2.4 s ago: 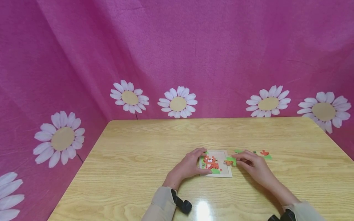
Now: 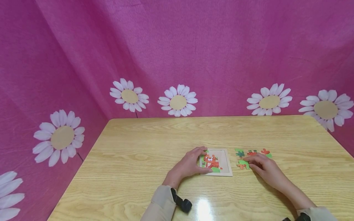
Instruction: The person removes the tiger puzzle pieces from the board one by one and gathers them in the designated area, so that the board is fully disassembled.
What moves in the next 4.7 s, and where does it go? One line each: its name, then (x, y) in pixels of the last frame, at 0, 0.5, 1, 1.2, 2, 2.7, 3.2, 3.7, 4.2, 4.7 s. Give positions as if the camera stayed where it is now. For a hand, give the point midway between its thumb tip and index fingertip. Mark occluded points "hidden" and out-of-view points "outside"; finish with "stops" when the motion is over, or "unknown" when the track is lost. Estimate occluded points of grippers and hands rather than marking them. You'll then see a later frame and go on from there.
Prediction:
right hand: (245, 159) (245, 159) (243, 160) (239, 160) (219, 156) (214, 156) (214, 156) (214, 155) (216, 155) (220, 155)

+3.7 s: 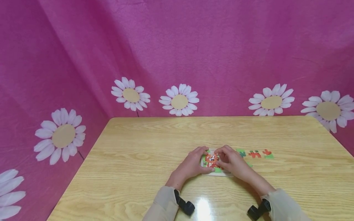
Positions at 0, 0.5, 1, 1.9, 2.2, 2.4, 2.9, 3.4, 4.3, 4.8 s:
orange tiger face puzzle piece: (214, 160) (215, 160) (220, 161) (235, 162) (239, 162) (243, 162) (251, 164) (256, 165) (261, 166) (261, 166)
right hand: (216, 155) (217, 155) (221, 155) (235, 156) (239, 156) (242, 157) (250, 157) (257, 158) (261, 158) (260, 159)

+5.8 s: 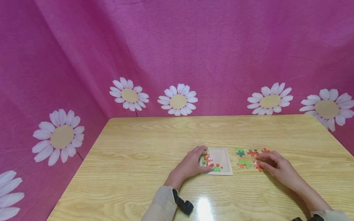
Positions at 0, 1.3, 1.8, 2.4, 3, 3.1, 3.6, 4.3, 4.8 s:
grass and tiger paws puzzle piece: (217, 168) (217, 168) (217, 168) (217, 168) (215, 168) (215, 167) (216, 168) (221, 167) (228, 166)
right hand: (256, 158) (217, 162) (216, 164) (215, 163) (216, 164) (216, 164) (216, 163) (221, 161) (228, 161)

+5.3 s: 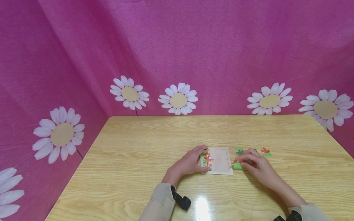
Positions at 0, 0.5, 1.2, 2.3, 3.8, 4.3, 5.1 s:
grass and tiger paws puzzle piece: (237, 165) (246, 165) (256, 165) (270, 164) (272, 164) stops
right hand: (238, 159) (246, 159) (256, 159) (269, 159) stops

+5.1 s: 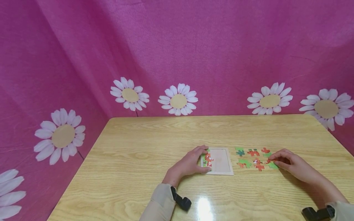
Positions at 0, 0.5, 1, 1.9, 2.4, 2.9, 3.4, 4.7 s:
right hand: (269, 158) (263, 158) (248, 156) (220, 154) (212, 153) (210, 152) stops

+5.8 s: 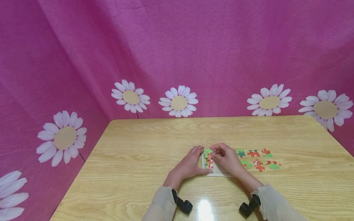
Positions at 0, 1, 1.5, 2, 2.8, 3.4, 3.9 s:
green corner puzzle piece: (208, 153) (219, 158) (225, 161) (233, 164) (241, 171) (247, 175) (248, 176)
right hand: (212, 150) (222, 153) (228, 156) (235, 160) (244, 167) (249, 172) (249, 172)

